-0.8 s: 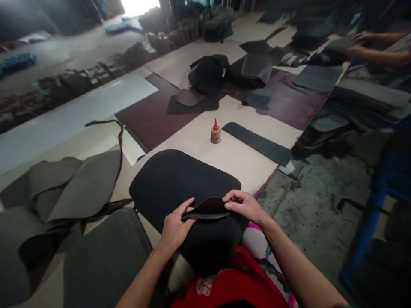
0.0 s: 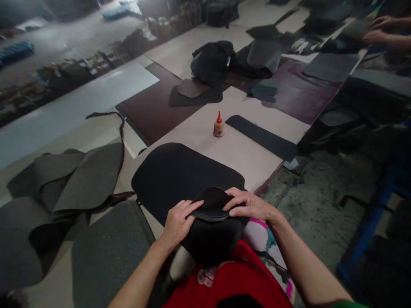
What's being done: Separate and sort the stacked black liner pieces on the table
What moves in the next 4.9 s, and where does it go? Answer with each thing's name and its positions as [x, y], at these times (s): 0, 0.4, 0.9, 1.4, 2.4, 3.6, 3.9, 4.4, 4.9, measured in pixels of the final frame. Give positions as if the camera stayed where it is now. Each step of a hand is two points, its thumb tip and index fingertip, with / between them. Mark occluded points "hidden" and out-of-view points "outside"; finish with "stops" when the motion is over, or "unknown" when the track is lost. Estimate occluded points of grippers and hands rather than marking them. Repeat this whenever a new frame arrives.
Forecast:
left hand: [192, 210]/[203, 202] [191, 212]/[203, 202] [189, 213]/[204, 205] [190, 213]/[204, 204] [189, 214]/[204, 205] [190, 215]/[203, 202] [192, 214]/[204, 207] stops
right hand: [230, 216]/[223, 214] [227, 204]/[228, 210] [227, 197]/[227, 197] [229, 221]/[223, 218] [228, 209]/[225, 205] [226, 203]/[225, 209] [226, 204]/[225, 207] [226, 207]/[218, 211] [226, 219]/[222, 220]

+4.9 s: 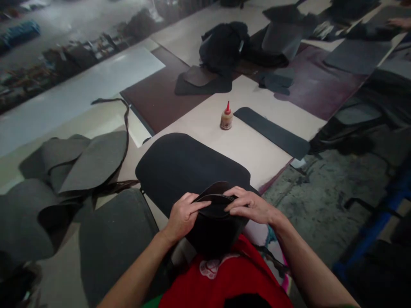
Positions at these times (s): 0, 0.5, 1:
right hand: [231, 214]/[226, 214] [228, 196]/[228, 201] [233, 215]/[228, 205]

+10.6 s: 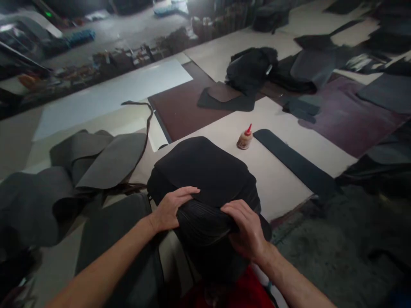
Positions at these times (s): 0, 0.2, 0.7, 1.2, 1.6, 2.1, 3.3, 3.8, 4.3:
stack of black liner pieces: [205, 198] [208, 224] [211, 221] [212, 228] [207, 233] [205, 232] [207, 231] [206, 236] [213, 227]
left hand: [191, 210]/[196, 206] [188, 244]/[200, 232] [202, 286]/[209, 269] [201, 273]/[211, 261] [204, 280]/[208, 271] [204, 279]/[214, 266] [207, 278]/[212, 269] [205, 283]/[212, 268] [203, 267]/[213, 258]
right hand: [234, 230]/[221, 215] [247, 288]/[234, 264] [243, 301]/[238, 283] outside/[233, 297] outside [255, 282]/[238, 254] [233, 232]/[234, 226] [233, 247]/[226, 223] [248, 238]/[230, 227]

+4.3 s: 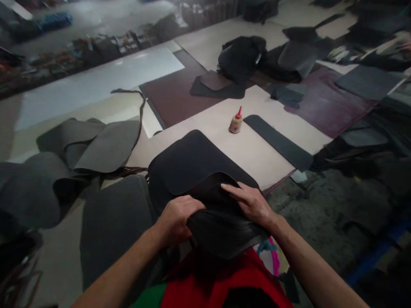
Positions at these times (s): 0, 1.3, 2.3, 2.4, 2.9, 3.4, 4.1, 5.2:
stack of black liner pieces: [206, 189] [204, 181] [204, 183] [205, 184] [205, 185] [208, 178] [211, 172] [210, 172]
left hand: [198, 219]/[206, 212] [193, 219]/[201, 210] [194, 229]/[202, 219] [194, 229]/[201, 221] [195, 223]/[201, 222] [200, 196]/[210, 191] [202, 193]/[207, 185] [203, 192]/[208, 188]
right hand: [236, 196]/[221, 188] [233, 204]/[225, 203] [236, 213]/[227, 220] [236, 214]/[227, 221] [235, 209]/[226, 216] [246, 191]/[238, 194] [239, 193]/[232, 190] [239, 198]/[233, 195]

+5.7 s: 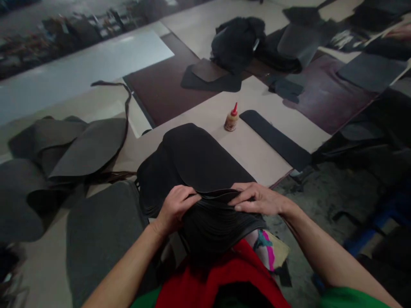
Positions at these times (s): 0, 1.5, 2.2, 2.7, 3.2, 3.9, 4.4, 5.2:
right hand: [237, 211]/[228, 210] [233, 204]/[230, 206] [235, 214]/[228, 211] [235, 212]/[230, 213] [238, 202]/[237, 210] [235, 209]/[230, 212] [238, 206]/[232, 215] [236, 213]/[231, 216]

